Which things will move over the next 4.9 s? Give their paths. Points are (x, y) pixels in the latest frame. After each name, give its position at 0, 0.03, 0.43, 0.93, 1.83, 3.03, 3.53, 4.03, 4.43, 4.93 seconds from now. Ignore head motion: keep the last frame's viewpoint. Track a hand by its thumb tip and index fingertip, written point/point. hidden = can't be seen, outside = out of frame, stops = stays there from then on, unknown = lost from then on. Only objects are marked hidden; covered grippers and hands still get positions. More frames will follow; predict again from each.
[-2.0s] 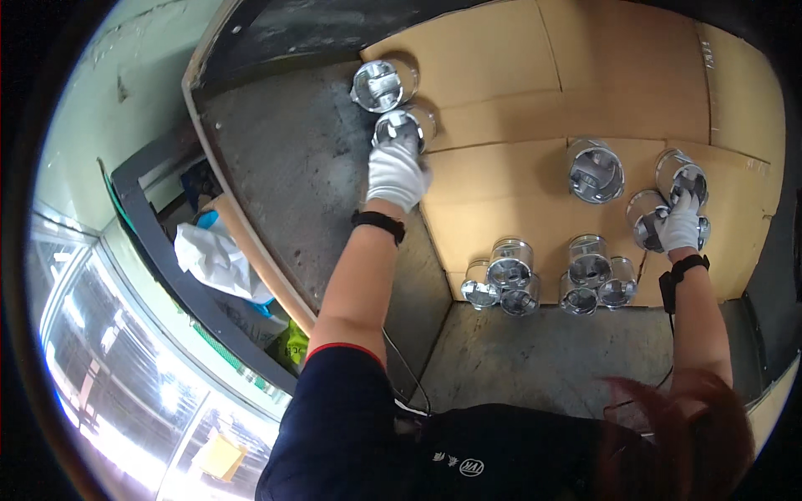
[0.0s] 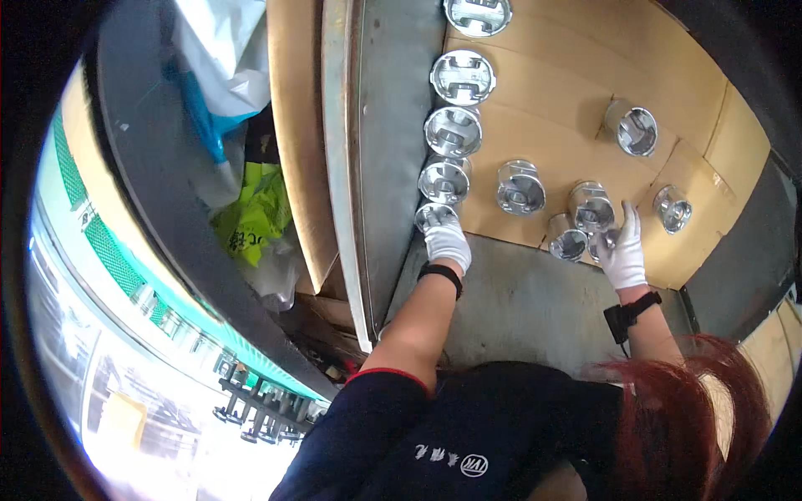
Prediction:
silver piston: (632, 128) (632, 128) (632, 128) (632, 128) (632, 128) (632, 128) (629, 130) (621, 75) (626, 25) (601, 2)
bunch of silver pistons: hidden hidden (200, 381) (208, 334) (213, 333) (557, 105) (555, 107) (536, 101) (542, 7) (539, 1)
left hand: (452, 228)/(448, 209) (449, 227)/(444, 209) (481, 306)/(477, 264) (209, 343)/(190, 336) (215, 340)/(194, 324) (555, 121)/(560, 100) (554, 136)/(574, 111) (539, 118)/(541, 84) (536, 15)/(545, 1) (536, 10)/outside
right hand: (600, 232)/(625, 196) (603, 242)/(629, 207) (614, 255)/(637, 226) (629, 249)/(650, 229) (624, 318)/(649, 302) (641, 203)/(653, 180) (603, 138)/(613, 127) (585, 97)/(611, 83) (610, 58)/(622, 36) (597, 37)/(601, 13)

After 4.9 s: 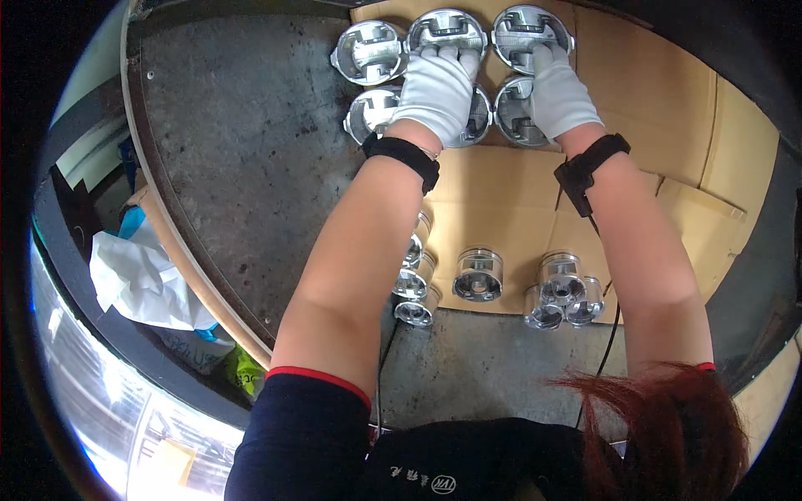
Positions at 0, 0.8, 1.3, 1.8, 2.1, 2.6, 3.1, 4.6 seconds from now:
silver piston: (477, 276) (477, 276) (475, 270) (485, 265) (539, 235) (571, 239) (671, 118) (705, 193)
silver piston: (561, 279) (561, 279) (561, 279) (561, 279) (561, 279) (568, 286) (649, 187) (647, 271)
pair of silver pistons: (564, 306) (564, 306) (562, 304) (556, 300) (558, 300) (580, 299) (665, 236) (732, 268)
left hand: (453, 85)/(463, 49) (487, 119)/(484, 59) (480, 285)/(467, 270) (479, 255)/(470, 251) (540, 262)/(532, 231) (557, 267)/(559, 247) (609, 132)/(622, 105) (451, 420)/(451, 399)
right hand: (537, 87)/(536, 52) (541, 101)/(558, 43) (535, 313)/(550, 300) (532, 303)/(565, 293) (537, 306)/(566, 297) (558, 310)/(588, 293) (632, 248)/(667, 218) unknown

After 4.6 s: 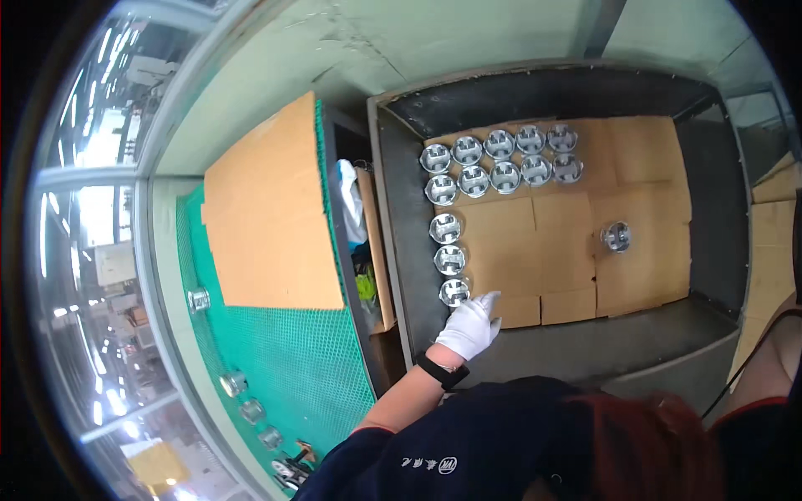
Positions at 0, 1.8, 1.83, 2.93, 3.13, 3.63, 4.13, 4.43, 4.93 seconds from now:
left hand: (497, 321)/(494, 297) outside outside outside outside outside outside outside outside

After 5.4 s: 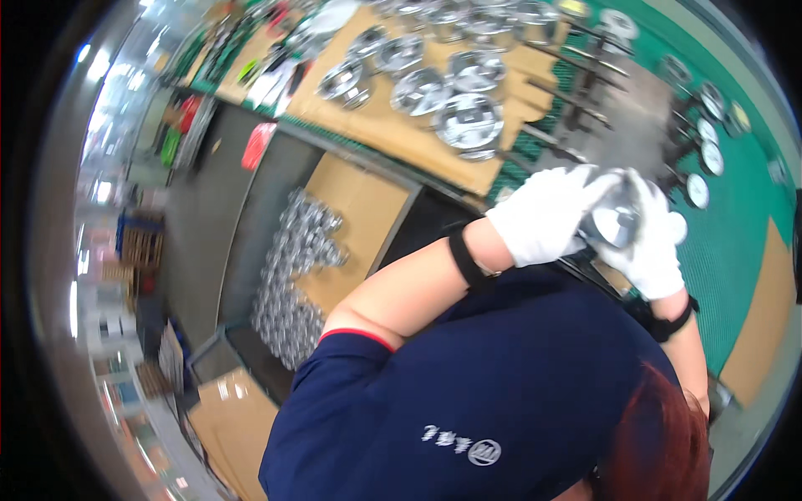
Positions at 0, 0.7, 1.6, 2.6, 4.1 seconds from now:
silver piston: (614, 215) (623, 186) (626, 177) (752, 254) (716, 145)
silver piston: (470, 125) (470, 125) (470, 125) (473, 120) (617, 201)
left hand: (586, 235)/(613, 177) (601, 208)/(630, 172) (602, 198)/(628, 169) (520, 127)/(510, 84) (579, 203)/(592, 165)
right hand: (603, 236)/(631, 173) (605, 245)/(623, 217) (605, 240)/(632, 220) (749, 266)/(744, 256) (597, 237)/(642, 158)

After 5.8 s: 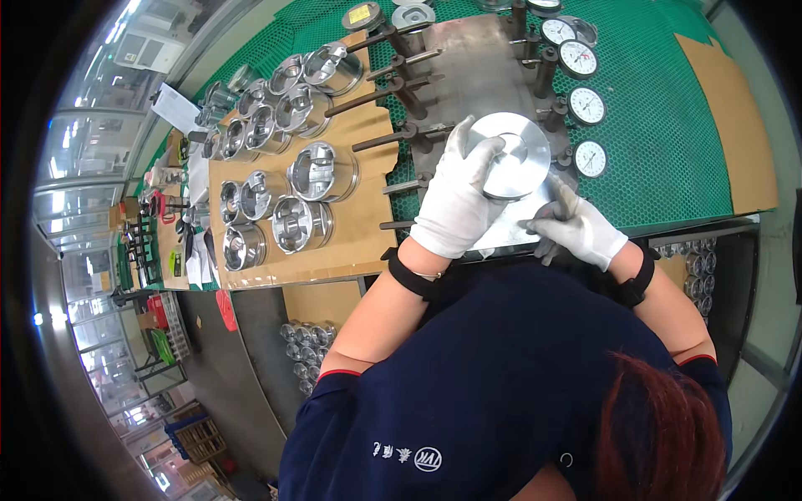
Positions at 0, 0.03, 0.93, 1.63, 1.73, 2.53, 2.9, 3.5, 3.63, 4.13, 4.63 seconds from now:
silver piston: (508, 157) (508, 157) (634, 68) (616, 43) stops
silver piston: (301, 224) (301, 224) (301, 222) (326, 249) (329, 250) (504, 182) (507, 167) (506, 156) (506, 156) (561, 189) (679, 101)
left hand: (509, 193)/(502, 146) (509, 193)/(502, 148) (328, 231)/(294, 215) (318, 226)/(319, 235) (310, 229)/(324, 234) (501, 230)/(498, 175) (512, 209)/(500, 166) (510, 196)/(498, 157) (509, 196)/(498, 157) (542, 211)/(527, 168) (326, 183)/(297, 166)
right hand: (533, 228)/(543, 176) (533, 228)/(543, 177) (640, 71)/(639, 79) (668, 112)/(655, 104) (653, 141)/(638, 123) (513, 224)/(510, 136) (535, 229)/(542, 176) (534, 227)/(543, 174) (532, 226)/(543, 174) (576, 203)/(570, 156) (687, 107)/(679, 117)

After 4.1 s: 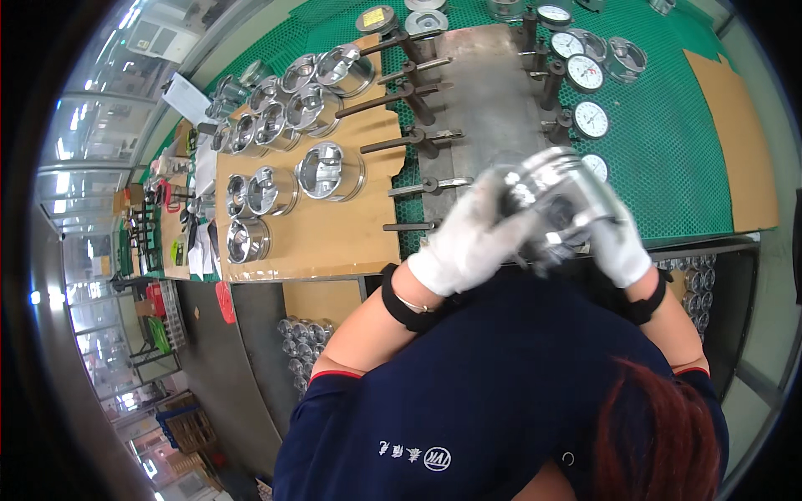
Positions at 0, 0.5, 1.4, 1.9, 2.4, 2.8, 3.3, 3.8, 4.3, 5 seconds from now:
silver piston: (560, 200) (684, 118) (661, 69) stops
silver piston: (331, 172) (329, 173) (375, 229) (510, 198) (511, 175) (509, 167) (510, 166) (665, 163) (679, 93) (688, 87)
left hand: (541, 221)/(529, 178) (332, 183)/(305, 165) (342, 207)/(353, 213) (482, 232)/(474, 171) (512, 214)/(513, 162) (508, 204)/(509, 150) (512, 202)/(508, 152) (587, 209)/(575, 124) (379, 261)/(364, 240) (264, 201)/(234, 208)
right hand: (576, 215)/(572, 168) (692, 124)/(684, 134) (650, 133)/(633, 117) (515, 236)/(510, 149) (540, 239)/(546, 191) (538, 234)/(546, 184) (536, 234)/(546, 185) (672, 166)/(651, 162) (680, 101)/(679, 104) (727, 169)/(720, 164)

